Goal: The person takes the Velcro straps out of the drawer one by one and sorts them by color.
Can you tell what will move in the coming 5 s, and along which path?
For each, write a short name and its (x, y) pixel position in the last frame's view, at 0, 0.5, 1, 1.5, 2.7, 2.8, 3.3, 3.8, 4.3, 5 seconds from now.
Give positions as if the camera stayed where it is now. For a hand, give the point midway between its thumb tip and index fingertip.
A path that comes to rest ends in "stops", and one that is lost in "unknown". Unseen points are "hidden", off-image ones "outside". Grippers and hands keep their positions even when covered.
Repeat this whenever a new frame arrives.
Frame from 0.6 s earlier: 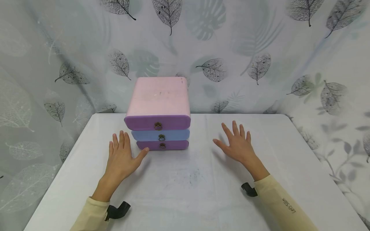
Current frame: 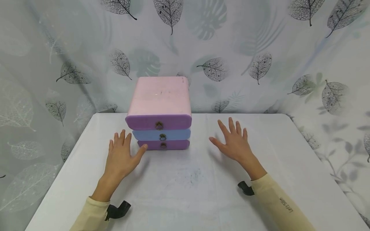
purple plastic drawer with ring pull: (158, 123) (158, 123) (158, 123) (158, 123) (157, 136) (157, 138) (156, 143) stops
left hand: (138, 141) (140, 142) (153, 137) (162, 133) (163, 150) (163, 153) (162, 160) stops

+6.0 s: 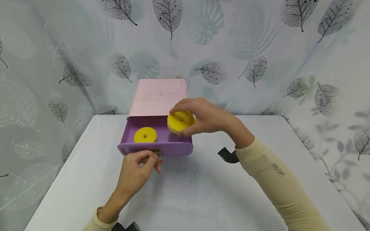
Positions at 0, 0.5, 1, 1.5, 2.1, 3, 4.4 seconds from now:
yellow Velcro strap roll: (181, 122) (191, 115) (202, 110) (209, 110) (211, 113) (208, 120) (207, 133)
right hand: (177, 125) (188, 118) (198, 112) (205, 112) (208, 114) (206, 121) (206, 134)

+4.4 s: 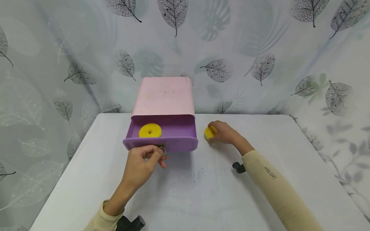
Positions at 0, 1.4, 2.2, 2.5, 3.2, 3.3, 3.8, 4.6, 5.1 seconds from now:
right hand: (211, 133) (184, 115) (164, 121) (160, 124) (149, 132) (147, 133) (147, 138) (147, 135) (148, 132)

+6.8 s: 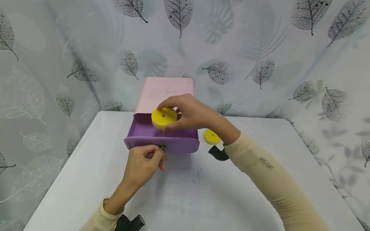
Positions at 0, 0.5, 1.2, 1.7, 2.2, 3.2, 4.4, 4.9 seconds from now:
yellow Velcro strap roll: (164, 117) (172, 115) (184, 111) (190, 110) (197, 109) (213, 111) (222, 118) (226, 122)
right hand: (163, 121) (170, 118) (182, 114) (188, 113) (197, 111) (212, 113) (221, 120) (225, 122)

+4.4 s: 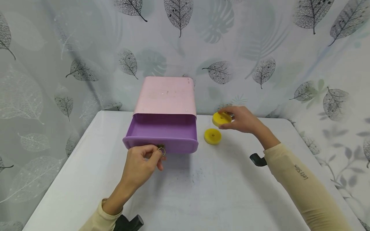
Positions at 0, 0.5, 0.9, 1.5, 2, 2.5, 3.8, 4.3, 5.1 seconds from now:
purple plastic drawer with ring pull: (161, 139) (161, 139) (162, 139) (162, 138) (161, 138) (161, 138) (163, 133) (164, 130) (164, 127)
yellow Velcro strap roll: (222, 119) (226, 122) (230, 124) (233, 129) (232, 132) (230, 135) (234, 137) stops
left hand: (163, 157) (163, 157) (163, 157) (163, 158) (163, 157) (163, 157) (166, 148) (167, 144) (168, 138)
right hand: (221, 120) (225, 123) (228, 124) (232, 130) (232, 133) (231, 135) (219, 122) (215, 121) (204, 127)

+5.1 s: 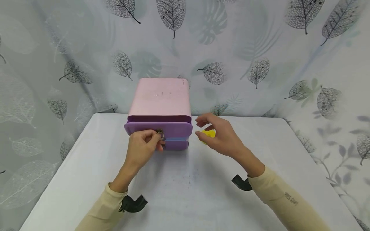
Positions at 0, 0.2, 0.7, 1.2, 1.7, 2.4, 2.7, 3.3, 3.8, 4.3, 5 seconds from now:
blue plastic drawer with ring pull: (163, 139) (163, 139) (163, 139) (163, 139) (163, 139) (163, 139) (160, 136) (160, 137) (158, 140) (158, 143) (157, 148)
left hand: (162, 140) (162, 138) (163, 133) (164, 130) (160, 140) (165, 143) (163, 144) (161, 147) (161, 151) (160, 156) (160, 164)
right hand: (198, 128) (197, 128) (194, 133) (190, 135) (182, 141) (169, 139) (168, 139) (168, 136) (169, 133) (171, 131) (170, 134)

